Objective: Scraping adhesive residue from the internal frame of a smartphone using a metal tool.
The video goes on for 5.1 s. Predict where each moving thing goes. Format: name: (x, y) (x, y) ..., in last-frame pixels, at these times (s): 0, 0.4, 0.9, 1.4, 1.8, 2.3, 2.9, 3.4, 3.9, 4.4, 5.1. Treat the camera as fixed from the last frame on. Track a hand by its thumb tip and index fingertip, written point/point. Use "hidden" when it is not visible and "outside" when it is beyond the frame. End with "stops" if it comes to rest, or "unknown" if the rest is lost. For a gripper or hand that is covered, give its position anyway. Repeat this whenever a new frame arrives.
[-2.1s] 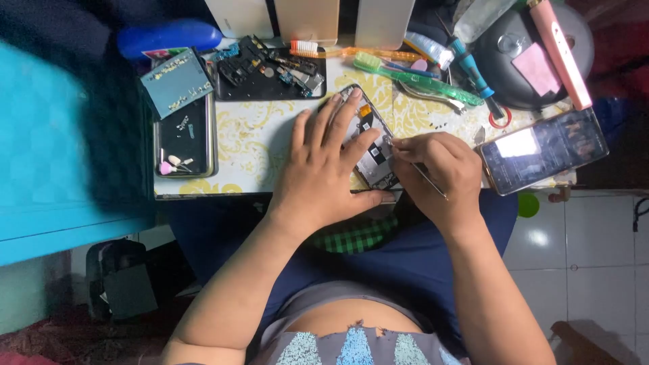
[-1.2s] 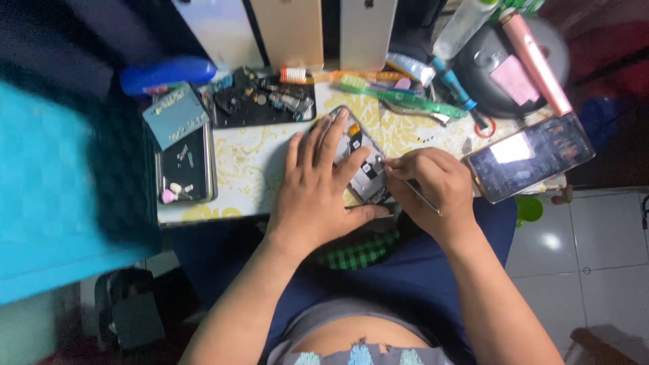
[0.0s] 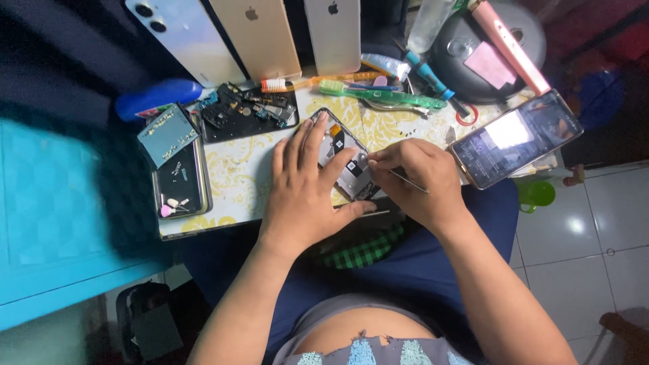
thin metal scraping tool: (399, 176) (408, 179) (410, 188) (411, 189) (410, 187) (409, 188) (407, 191) stops
left hand: (375, 203)/(353, 151) (378, 197)/(364, 147) (364, 153)/(363, 155) (370, 140)/(369, 134) (361, 152)/(361, 154) (385, 137)/(373, 135) (403, 128)/(421, 93) (408, 117)/(418, 101) (398, 122)/(409, 100) (411, 125)/(435, 110) (403, 112)/(423, 80)
right hand: (373, 165)/(385, 170) (386, 159)/(387, 149) (381, 180)/(391, 174) (369, 199)/(391, 168) (366, 201)/(390, 172) (368, 203)/(385, 170) (368, 201)/(383, 174) stops

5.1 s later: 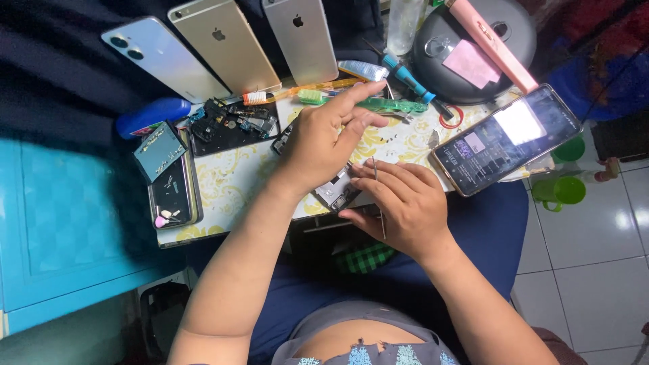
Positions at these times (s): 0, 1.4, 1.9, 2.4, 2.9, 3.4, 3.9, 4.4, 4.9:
thin metal scraping tool: (379, 199) (394, 201) (398, 203) (387, 196) (364, 183) (363, 184) (367, 186) (361, 185) (368, 188)
left hand: (370, 118)/(386, 85) (381, 118)/(404, 91) (373, 155)/(376, 151) (318, 163)/(325, 163) (348, 211)/(325, 158) stops
right hand: (340, 209)/(353, 182) (383, 195)/(379, 176) (382, 194)/(374, 178) (360, 180)/(357, 173) (346, 172)/(343, 170) (345, 172)/(346, 179) (345, 174)/(351, 181) (342, 173)/(348, 179) (347, 176)/(353, 182)

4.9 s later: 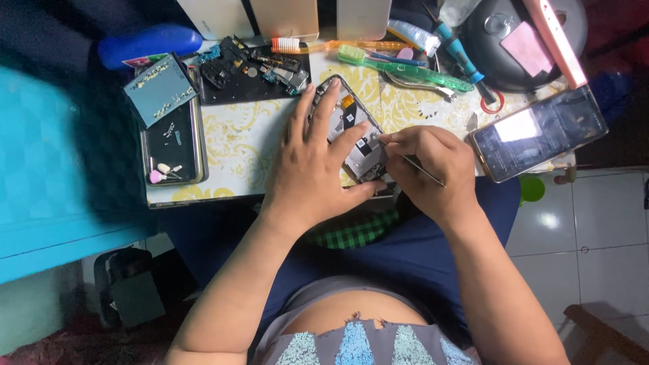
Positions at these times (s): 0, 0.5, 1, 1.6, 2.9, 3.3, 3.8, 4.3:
thin metal scraping tool: (414, 164) (416, 160) (415, 159) (428, 161) (417, 161) (417, 161) (419, 166) (424, 161)

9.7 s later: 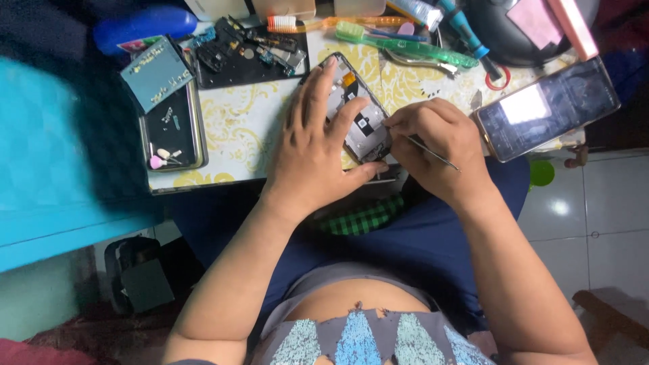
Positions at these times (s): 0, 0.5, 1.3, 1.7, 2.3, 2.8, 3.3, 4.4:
thin metal scraping tool: (422, 146) (419, 143) (425, 150) (427, 147) (427, 151) (434, 141) (449, 138) (440, 189)
left hand: (384, 160)/(365, 100) (385, 162)/(366, 104) (385, 162)/(367, 105) (386, 159)/(367, 103) (389, 159)/(374, 104) (387, 163)/(375, 103) (381, 154)/(386, 123) (395, 125)/(389, 125)
right hand: (395, 132)/(406, 137) (395, 129)/(399, 134) (397, 134)/(409, 141) (398, 134)/(406, 136) (396, 136)/(406, 142) (400, 131)/(406, 131) (416, 123)/(425, 130) (406, 157)/(418, 169)

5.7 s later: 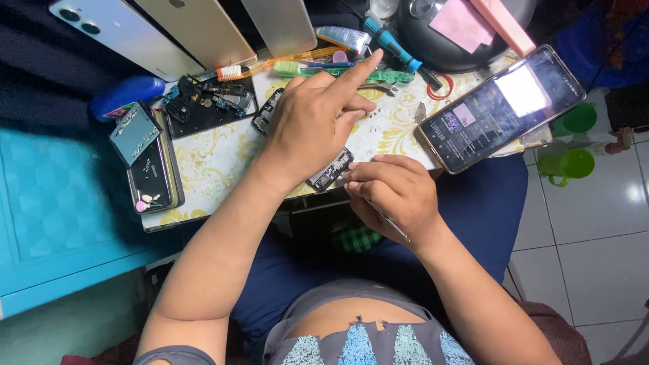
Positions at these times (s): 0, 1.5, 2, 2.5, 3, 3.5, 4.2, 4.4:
opened smartphone frame: (303, 140) (303, 140) (303, 140) (307, 141) (309, 167) (316, 174) (325, 176) (325, 177)
thin metal scraping tool: (378, 209) (407, 198) (362, 220) (375, 183) (345, 176) (325, 171) (323, 171) (323, 166)
left hand: (360, 115)/(376, 55) (322, 192)/(329, 185) (290, 187)/(301, 180) (307, 181)/(313, 132) (322, 180)/(292, 155) (322, 228)/(299, 167) (320, 237)/(297, 168) (319, 238)/(297, 170)
right hand: (350, 184)/(356, 192) (368, 188)/(382, 191) (331, 204)/(333, 200) (353, 166)/(350, 168) (328, 155)/(328, 160) (308, 152)/(309, 158) stops

